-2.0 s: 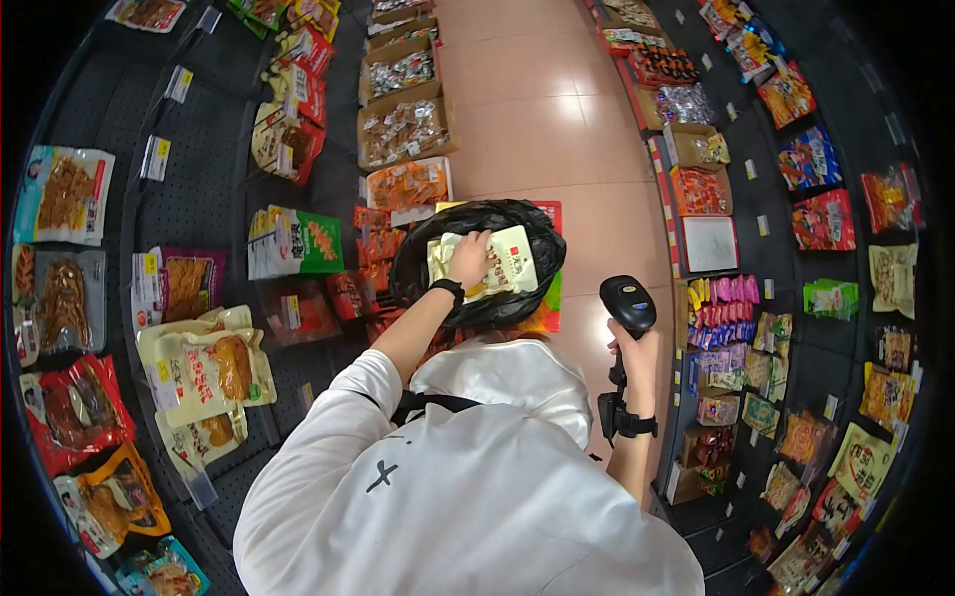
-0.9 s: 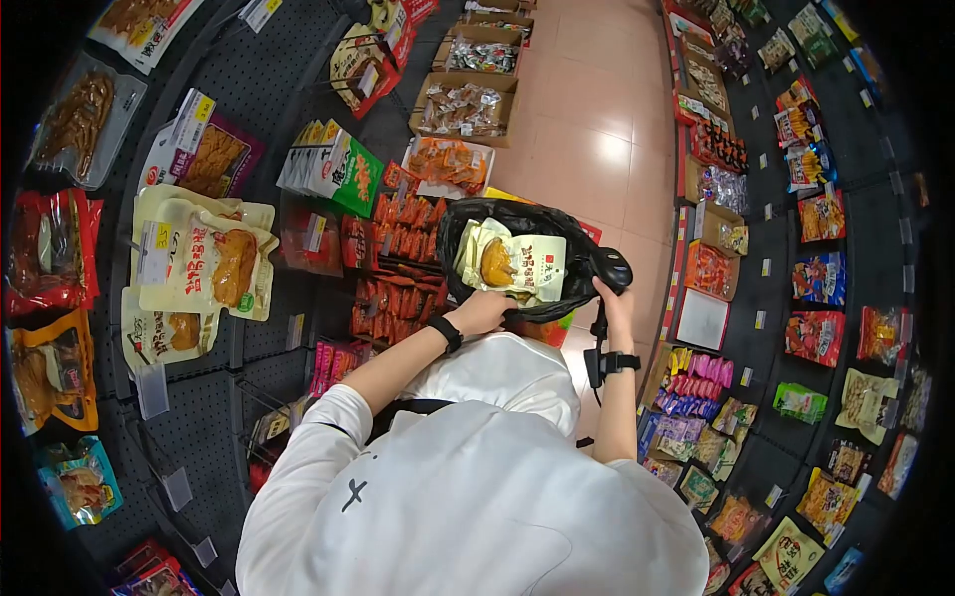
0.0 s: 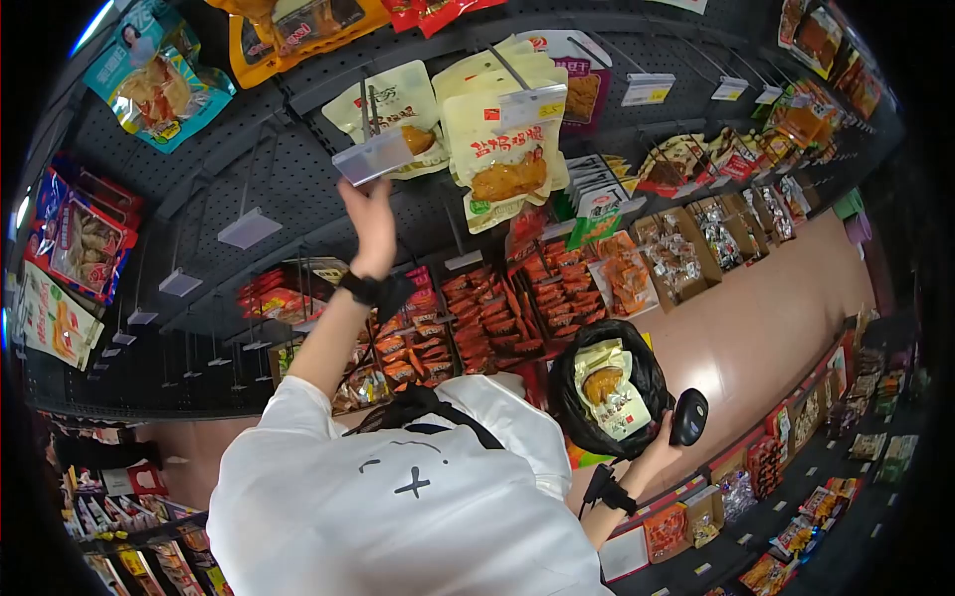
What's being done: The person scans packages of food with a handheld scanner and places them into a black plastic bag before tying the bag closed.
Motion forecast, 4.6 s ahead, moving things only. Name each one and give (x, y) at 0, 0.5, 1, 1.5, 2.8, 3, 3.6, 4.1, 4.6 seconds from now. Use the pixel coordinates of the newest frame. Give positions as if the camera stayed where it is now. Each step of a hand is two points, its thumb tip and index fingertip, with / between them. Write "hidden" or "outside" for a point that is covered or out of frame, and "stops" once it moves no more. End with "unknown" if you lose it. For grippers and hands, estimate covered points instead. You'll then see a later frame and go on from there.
black handheld barcode scanner: (688, 419) (677, 444) (665, 434) (654, 423) (611, 409) (613, 408) (663, 480) (672, 467) (664, 484)
black plastic bag: (607, 390) (609, 391) (609, 390) (608, 387) (659, 403) (659, 403) (633, 409) (641, 411) (648, 409)
cream chicken leg snack packet: (391, 122) (386, 132) (375, 189) (416, 285) (551, 356) (554, 357) (627, 341) (639, 381) (622, 398)
left hand: (383, 177)/(365, 169) (370, 149)/(367, 142) (354, 197)/(344, 187) (412, 257)/(430, 251) (546, 333)/(568, 388) (547, 334)/(568, 386) (611, 322)/(617, 327) (628, 380)/(626, 376) (608, 400)/(597, 407)
right hand: (671, 412)/(669, 414) (661, 436)/(657, 438) (648, 429)/(651, 431) (634, 422)/(640, 421) (591, 431)/(603, 415) (594, 427)/(605, 411) (655, 472)/(649, 473) (669, 462)/(659, 465) (655, 479)/(651, 480)

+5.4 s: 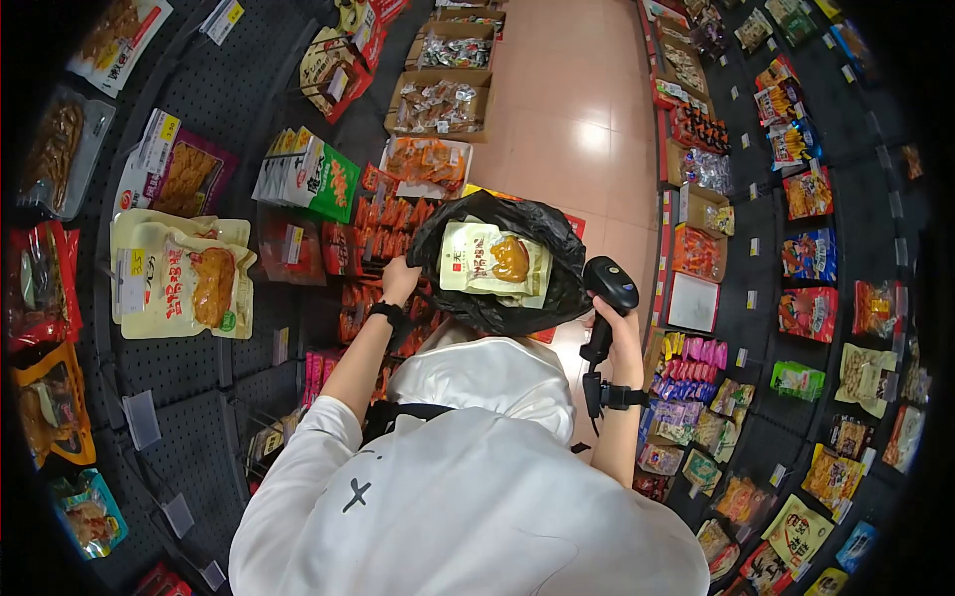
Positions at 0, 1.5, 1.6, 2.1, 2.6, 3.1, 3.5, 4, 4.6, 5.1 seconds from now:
black handheld barcode scanner: (609, 288) (597, 221) (606, 211) (545, 229) (572, 234) (545, 245) (548, 250) (590, 262) (600, 304) (599, 428)
left hand: (422, 265)/(413, 267) (412, 254)/(422, 225) (419, 251)/(420, 216) (524, 268)/(530, 236) (533, 285)/(529, 232) (514, 289)/(518, 250) (511, 294)/(511, 275) (422, 267)/(423, 264) (392, 315)/(391, 304) (393, 426)/(392, 420)
right hand: (598, 298)/(596, 291) (577, 241)/(581, 235) (584, 237)/(591, 227) (535, 274)/(537, 247) (556, 265)/(554, 251) (522, 288)/(529, 267) (530, 288)/(535, 272) (567, 283)/(575, 278) (586, 313)/(587, 310) (587, 433)/(596, 430)

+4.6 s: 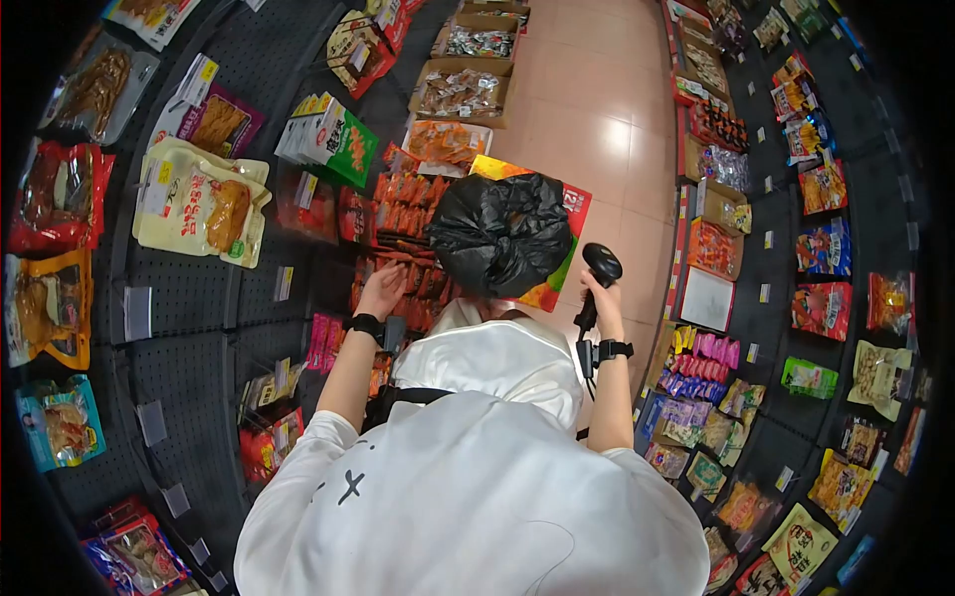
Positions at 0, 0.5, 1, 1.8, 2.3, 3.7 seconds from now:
black handheld barcode scanner: (600, 267) (598, 406) (617, 389) (617, 404) (632, 381) (523, 230)
left hand: (394, 267)/(396, 259) (389, 387)/(389, 381) (422, 453)/(425, 453) (417, 436)/(421, 434) (409, 400)/(410, 396) (488, 234)/(488, 230)
right hand: (584, 274)/(587, 274) (585, 409)/(595, 410) (604, 399)/(610, 397) (607, 415)/(612, 411) (623, 391)/(626, 391) (510, 248)/(536, 232)

